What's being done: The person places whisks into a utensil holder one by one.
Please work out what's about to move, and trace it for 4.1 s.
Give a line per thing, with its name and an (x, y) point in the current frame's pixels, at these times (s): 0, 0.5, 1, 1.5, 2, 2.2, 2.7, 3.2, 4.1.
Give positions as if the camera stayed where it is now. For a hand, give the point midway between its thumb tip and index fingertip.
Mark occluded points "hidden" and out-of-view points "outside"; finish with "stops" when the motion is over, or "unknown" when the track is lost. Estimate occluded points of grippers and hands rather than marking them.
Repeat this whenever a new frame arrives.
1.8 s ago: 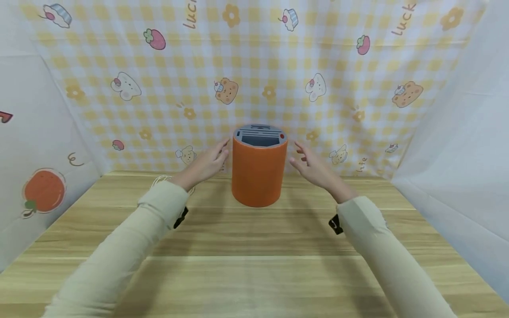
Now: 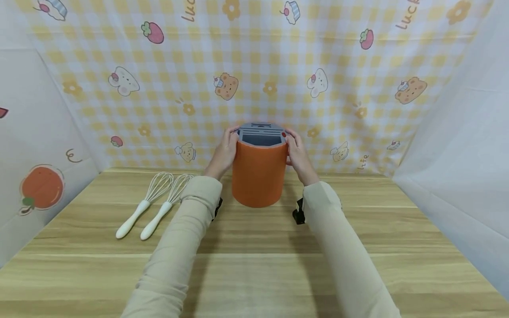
orange utensil holder: (259, 166) (260, 169) (263, 174) (264, 178) (265, 182) (265, 183) (265, 186) (266, 190) (268, 199)
left hand: (234, 128) (235, 131) (235, 135) (236, 138) (236, 142) (237, 143) (237, 145) (237, 149) (236, 158)
right hand: (284, 131) (287, 134) (289, 139) (293, 143) (295, 147) (296, 148) (297, 150) (298, 154) (301, 163)

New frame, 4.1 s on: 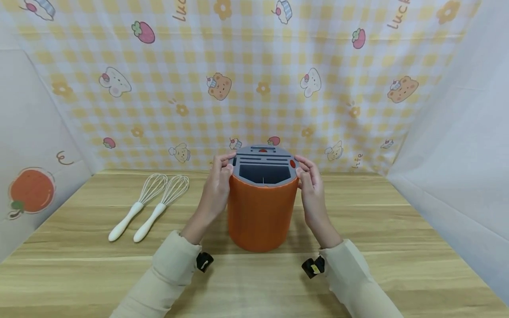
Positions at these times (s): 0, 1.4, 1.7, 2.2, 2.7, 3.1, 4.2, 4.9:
white whisk: (162, 206) (162, 206) (162, 206) (162, 206) (162, 206) (162, 206) (162, 206) (167, 181)
left hand: (229, 158) (231, 163) (224, 161) (181, 163) (164, 182) (161, 194) (160, 198) (163, 172)

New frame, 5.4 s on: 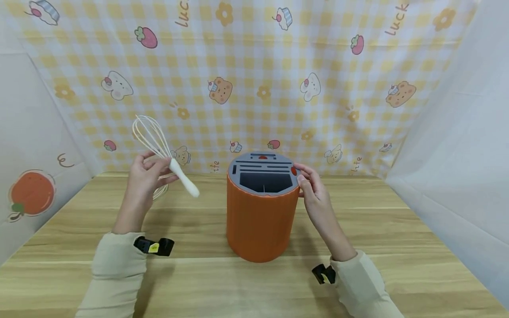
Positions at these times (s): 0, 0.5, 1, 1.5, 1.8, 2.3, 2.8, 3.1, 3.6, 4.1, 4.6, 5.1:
white whisk: (170, 161) (172, 146) (182, 145) (213, 156) (226, 163) (252, 174) (267, 181) (271, 181) (277, 181) stops
left hand: (159, 153) (161, 140) (171, 137) (201, 148) (213, 151) (245, 167) (265, 180) (268, 184) (270, 176) (270, 177) (244, 161) (194, 151)

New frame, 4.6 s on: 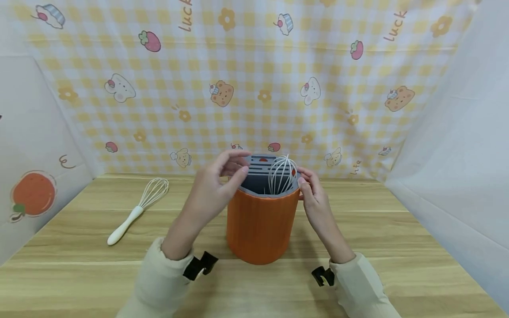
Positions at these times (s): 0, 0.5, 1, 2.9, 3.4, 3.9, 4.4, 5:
white whisk: (139, 209) (139, 209) (139, 209) (145, 205) (155, 193) (160, 176) (177, 163) hidden
left hand: (246, 163) (196, 153) (160, 170) (141, 205) (151, 187) (154, 170) (167, 157) (167, 141)

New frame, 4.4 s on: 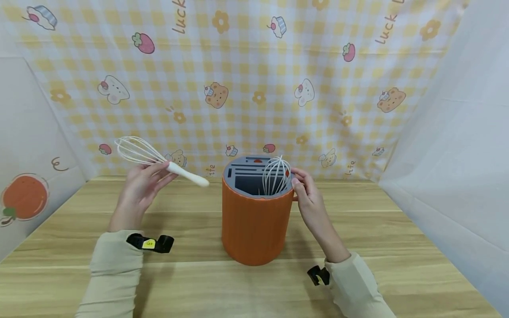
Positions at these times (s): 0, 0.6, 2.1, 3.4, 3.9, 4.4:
white whisk: (166, 164) (168, 148) (223, 164) (250, 183) (251, 183) (255, 183)
left hand: (161, 159) (160, 142) (215, 156) (246, 175) (246, 167) (245, 168)

